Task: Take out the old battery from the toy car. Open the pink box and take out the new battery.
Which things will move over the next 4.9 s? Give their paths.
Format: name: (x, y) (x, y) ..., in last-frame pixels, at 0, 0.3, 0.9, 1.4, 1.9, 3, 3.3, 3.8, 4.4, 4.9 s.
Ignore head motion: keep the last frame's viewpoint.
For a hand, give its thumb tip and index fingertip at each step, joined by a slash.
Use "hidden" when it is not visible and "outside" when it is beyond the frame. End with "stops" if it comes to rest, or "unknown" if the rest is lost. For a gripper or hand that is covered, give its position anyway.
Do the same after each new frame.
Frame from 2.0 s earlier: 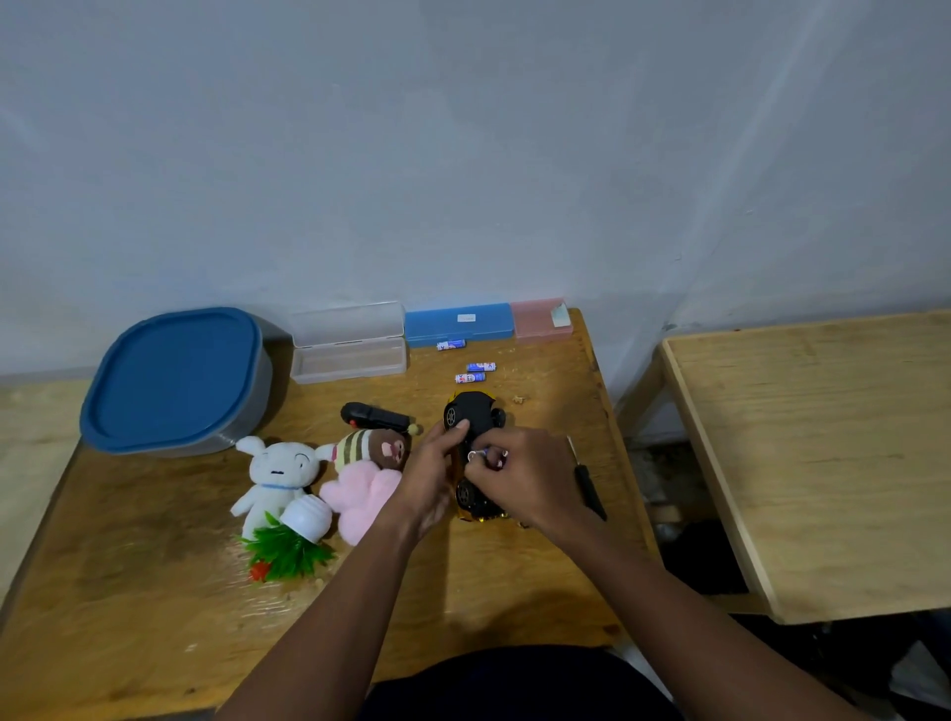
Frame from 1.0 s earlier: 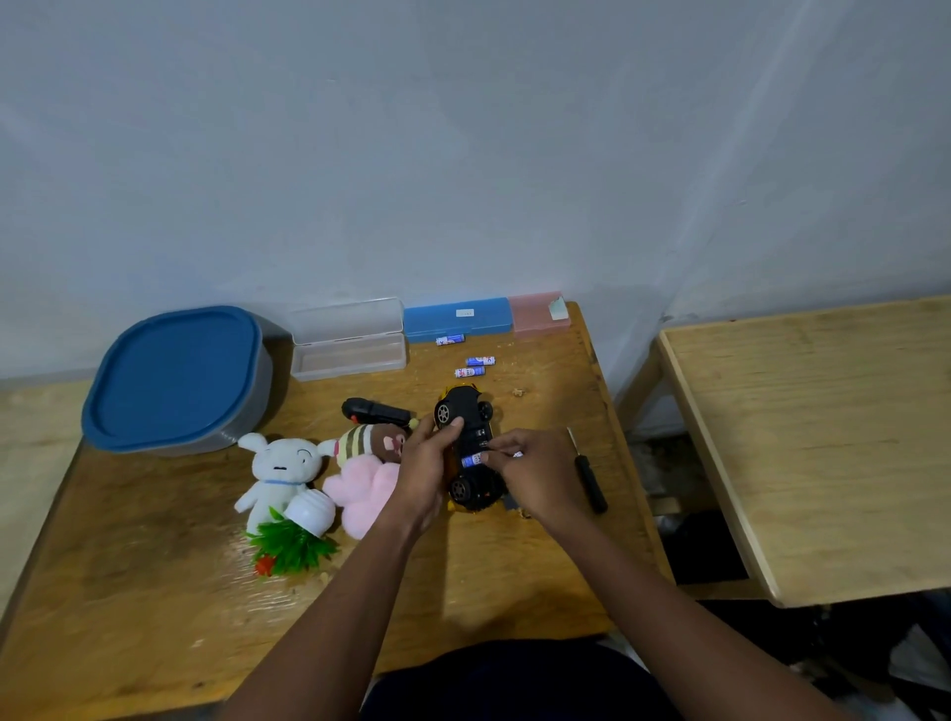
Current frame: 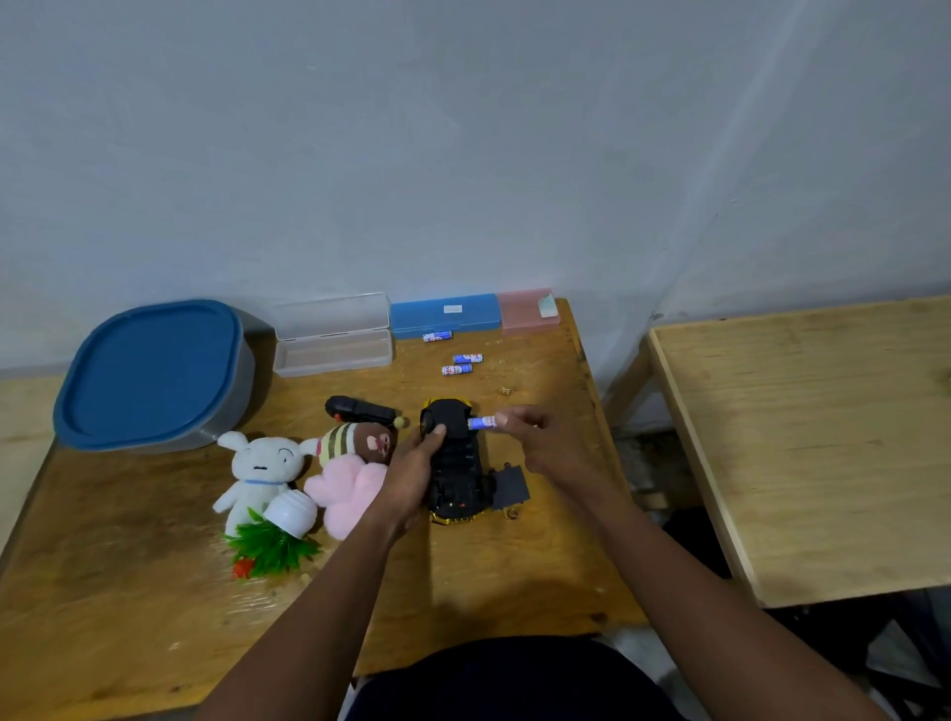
blue and white battery: hidden (549, 445) hidden hidden hidden hidden hidden (524, 323) stops
blue and white battery: (483, 422) (533, 420) hidden hidden hidden hidden (524, 321) (521, 300) stops
left hand: (444, 427)/(456, 426) (440, 434)/(449, 428) (472, 394)/(445, 367) (520, 332)/(514, 343) (515, 330)/(509, 336) (514, 333)/(513, 338) (517, 334)/(514, 335) (519, 333)/(514, 332) (512, 319)/(509, 311) (488, 338)/(482, 327)
right hand: (497, 414)/(493, 416) (522, 408)/(505, 409) (521, 354)/(529, 360) (535, 326)/(530, 300) (534, 323)/(536, 316) (520, 319)/(518, 306) (514, 327)/(511, 313) (540, 312)/(537, 297) (538, 316)/(531, 308) (528, 320)/(525, 307)

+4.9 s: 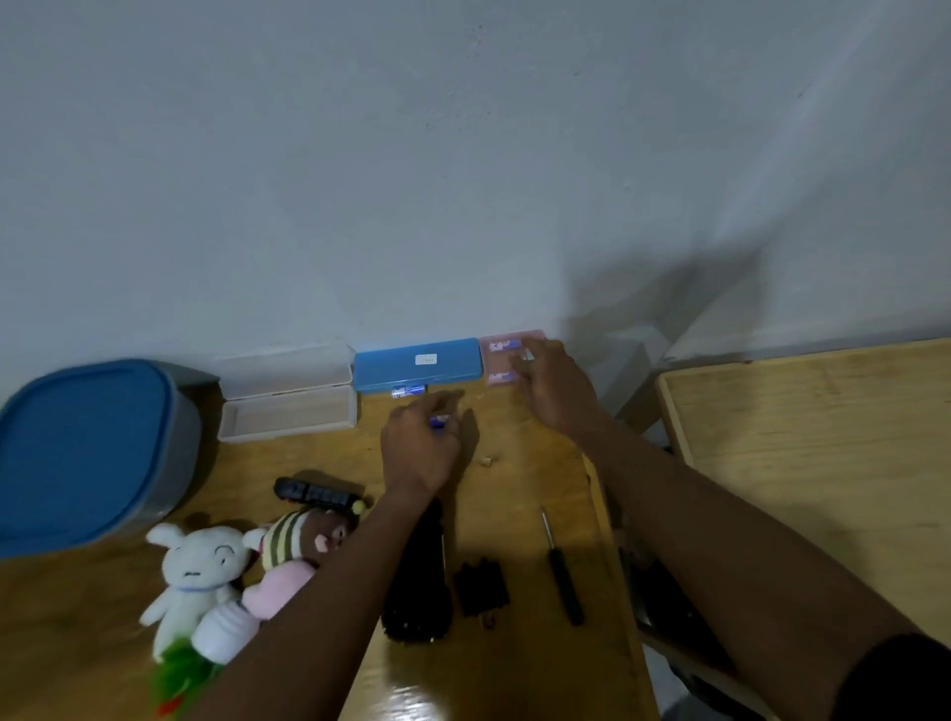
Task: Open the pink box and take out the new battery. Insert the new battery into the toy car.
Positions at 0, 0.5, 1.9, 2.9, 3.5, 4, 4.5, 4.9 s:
black and yellow toy car: (418, 572) (413, 571) (394, 544) (384, 517) (385, 509) (390, 501) (376, 499) (388, 491)
blue and white battery: (423, 435) (423, 435) (424, 508) (383, 548) (386, 537) (391, 525) (376, 522) (393, 502)
left hand: (458, 411)/(451, 393) (387, 545)/(381, 529) (360, 541)/(388, 526) (344, 510)/(391, 493) (349, 501)/(407, 485) (353, 488)/(406, 478) (346, 484)/(397, 480) (356, 474)/(398, 475)
right hand: (509, 377)/(507, 359) (433, 462)/(433, 436) (437, 501)/(439, 495) (392, 542)/(396, 526) (402, 538)/(406, 510) (409, 528)/(417, 504) (397, 525)/(400, 498) (439, 426)/(438, 414)

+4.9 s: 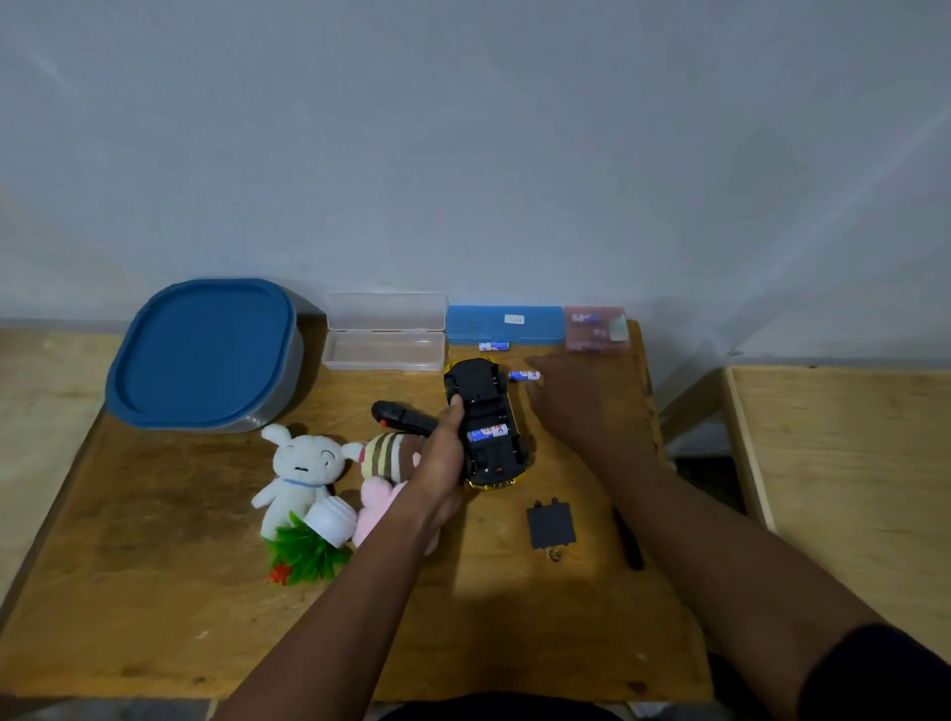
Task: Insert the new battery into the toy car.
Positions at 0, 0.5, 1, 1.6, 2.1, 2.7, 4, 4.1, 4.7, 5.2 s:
black and yellow toy car: (484, 422) (469, 420) (472, 430) (475, 441) (480, 434) (490, 426) (443, 397) (448, 401) (488, 433) (500, 445)
blue and white battery: (487, 433) (471, 432) (476, 441) hidden hidden (498, 440) (450, 403) (455, 408) (492, 447) (504, 461)
blue and white battery: (525, 375) (524, 370) (501, 424) (485, 464) (498, 449) (497, 424) (446, 393) (450, 397) (493, 432) (505, 445)
blue and white battery: (493, 346) (493, 346) (493, 346) (493, 346) (493, 346) (493, 346) hidden hidden (521, 400) (506, 434)
left hand: (461, 401)/(493, 411) (445, 398)/(481, 409) (445, 413)/(479, 413) (458, 432)/(488, 433) (466, 425)/(481, 419) (464, 410)/(480, 401) (442, 395)/(443, 382) (445, 401)/(448, 388) (478, 432)/(482, 408) (490, 445)/(496, 420)
right hand: (531, 376)/(528, 366) (529, 375)/(526, 371) (504, 429)/(497, 411) (470, 467)/(473, 438) (479, 448)/(480, 427) (485, 433)/(532, 403) (484, 368)/(483, 363) (487, 384)/(483, 366) (533, 406)/(541, 397) (521, 443)/(527, 428)

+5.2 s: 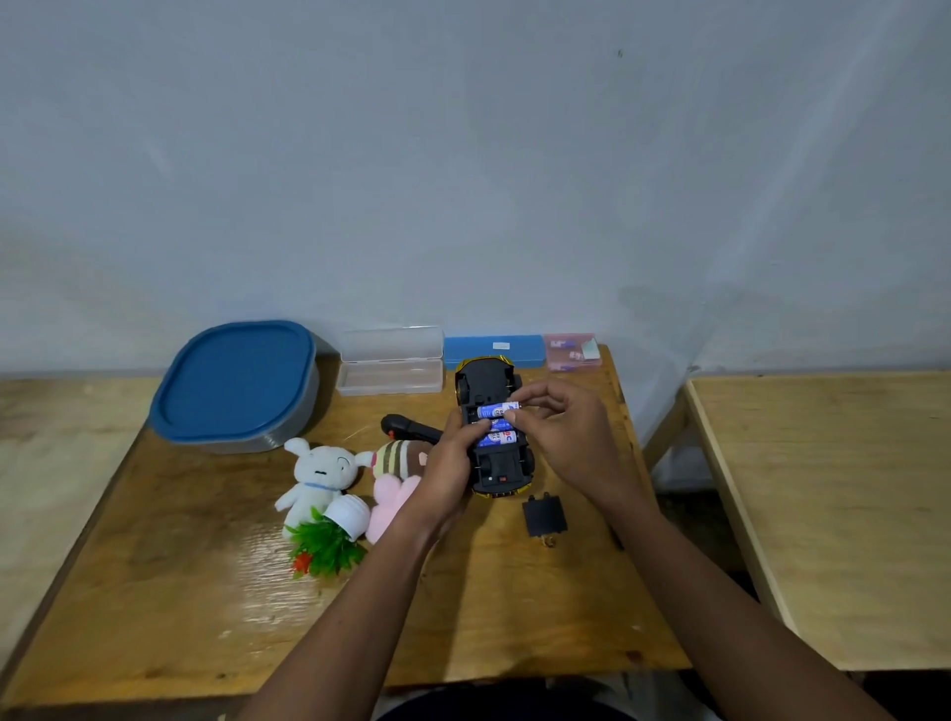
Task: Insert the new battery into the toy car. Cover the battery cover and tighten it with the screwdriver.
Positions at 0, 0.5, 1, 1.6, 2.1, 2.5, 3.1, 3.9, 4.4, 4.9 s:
black and yellow toy car: (493, 425) (489, 425) (500, 434) (502, 497) (499, 509) (502, 502) (527, 489) (531, 486) (539, 511) (532, 491)
blue and white battery: (498, 439) (494, 437) (499, 447) (504, 505) (501, 520) (502, 513) hidden hidden hidden hidden
blue and white battery: (498, 425) (492, 425) (500, 435) (504, 493) (501, 508) (502, 501) hidden hidden hidden hidden
blue and white battery: (498, 409) (489, 410) (501, 421) (505, 481) (502, 496) (503, 488) hidden hidden hidden hidden
black battery cover: (545, 516) (545, 516) (545, 516) (545, 516) (548, 513) (540, 471) (528, 486) (532, 484) (541, 511) (532, 492)
left hand: (485, 423)/(489, 406) (477, 411)/(484, 406) (492, 423)/(497, 415) (497, 478)/(507, 481) (494, 490)/(504, 493) (490, 475)/(521, 495) (513, 454)/(543, 463) (523, 451)/(537, 461) (528, 487)/(537, 490) (526, 472)/(528, 468)
right hand: (510, 412)/(513, 401) (500, 411)/(502, 396) (516, 429)/(518, 411) (561, 505)/(554, 479) (548, 525)/(546, 504) (558, 464)/(546, 450) (546, 469)/(530, 460) (544, 467)/(530, 459) (556, 509)/(583, 482) (604, 504)/(608, 492)

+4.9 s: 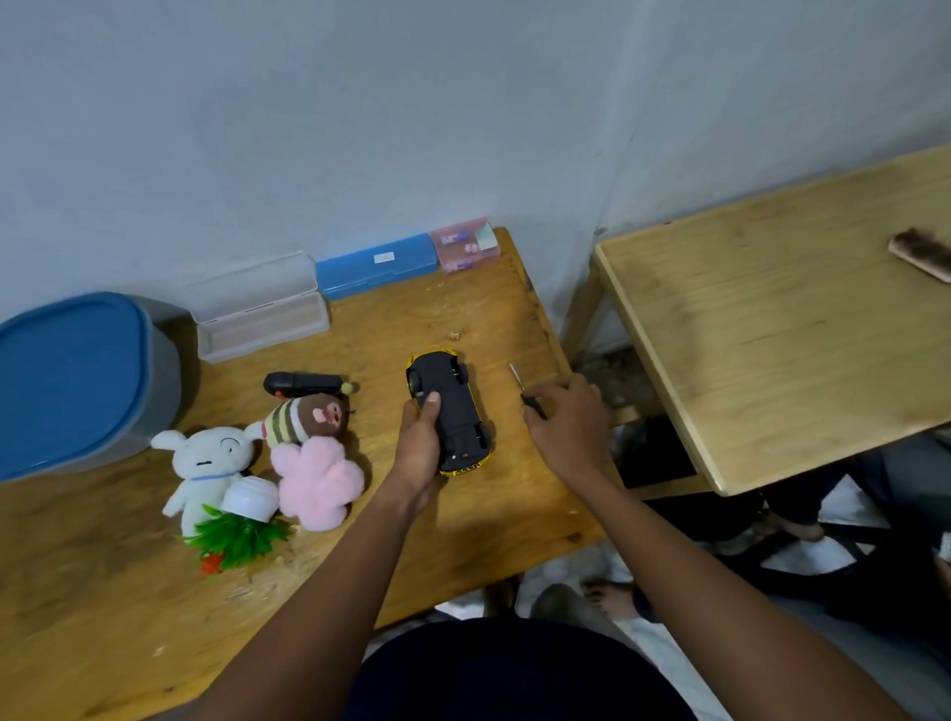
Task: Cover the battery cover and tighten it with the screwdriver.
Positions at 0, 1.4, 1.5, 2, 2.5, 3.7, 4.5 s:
black and yellow toy car: (449, 413) (452, 418) (451, 418) (454, 419) (453, 419) (455, 422) (396, 397)
black battery cover: (450, 413) (453, 418) (453, 418) (453, 419) (454, 419) (456, 420) (397, 395)
black-handled screwdriver: (532, 404) hidden hidden hidden hidden (527, 400) (435, 388)
left hand: (437, 397)/(441, 391) (442, 397)/(449, 399) (442, 397)/(449, 399) (442, 399)/(449, 398) (442, 399)/(447, 395) (443, 402)/(447, 398) (382, 371)/(389, 370)
right hand: (524, 407)/(526, 392) (467, 393)/(469, 394) (465, 394)/(468, 395) (463, 394)/(465, 393) (460, 390)/(456, 387) (523, 404)/(526, 376) (431, 380)/(422, 374)

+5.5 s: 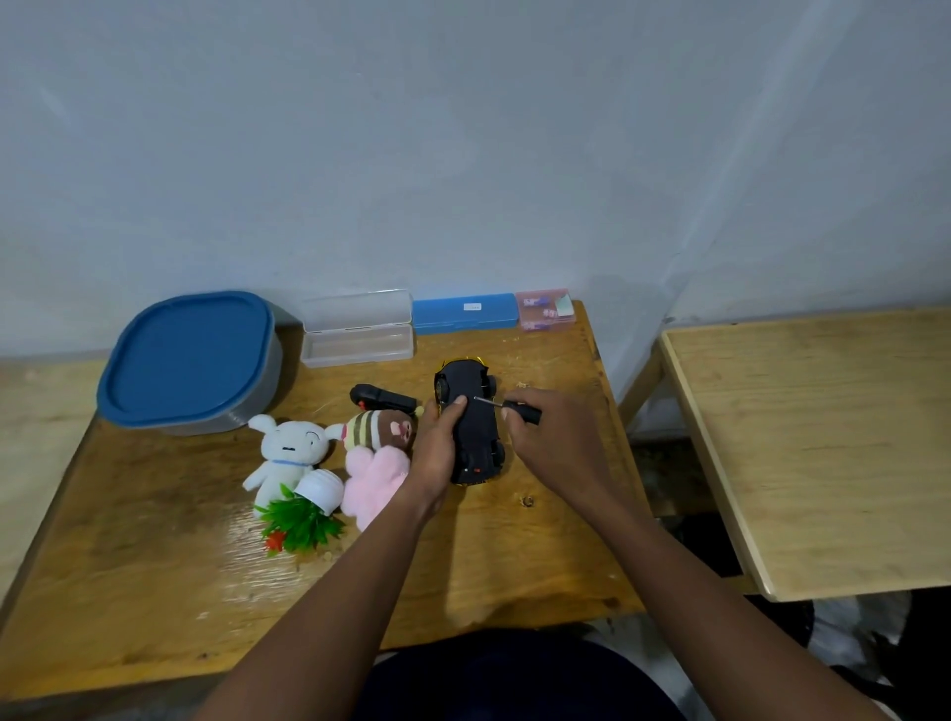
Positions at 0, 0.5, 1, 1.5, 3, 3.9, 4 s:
black and yellow toy car: (470, 421) (469, 410) (472, 411) (473, 414) (469, 412) (474, 398) (470, 398)
black battery cover: (473, 419) (475, 412) (478, 413) (479, 415) (476, 414) (482, 401) (479, 401)
left hand: (464, 398)/(464, 394) (464, 394)/(458, 382) (466, 393)/(459, 382) (468, 397)/(462, 384) (465, 399)/(459, 385) (471, 384)/(466, 373) (468, 385)/(464, 373)
right hand: (508, 407)/(497, 403) (504, 399)/(505, 391) (510, 390)/(516, 421) (514, 383)/(527, 422) (509, 398)/(516, 394) (513, 378)/(527, 420) (509, 385)/(523, 408)

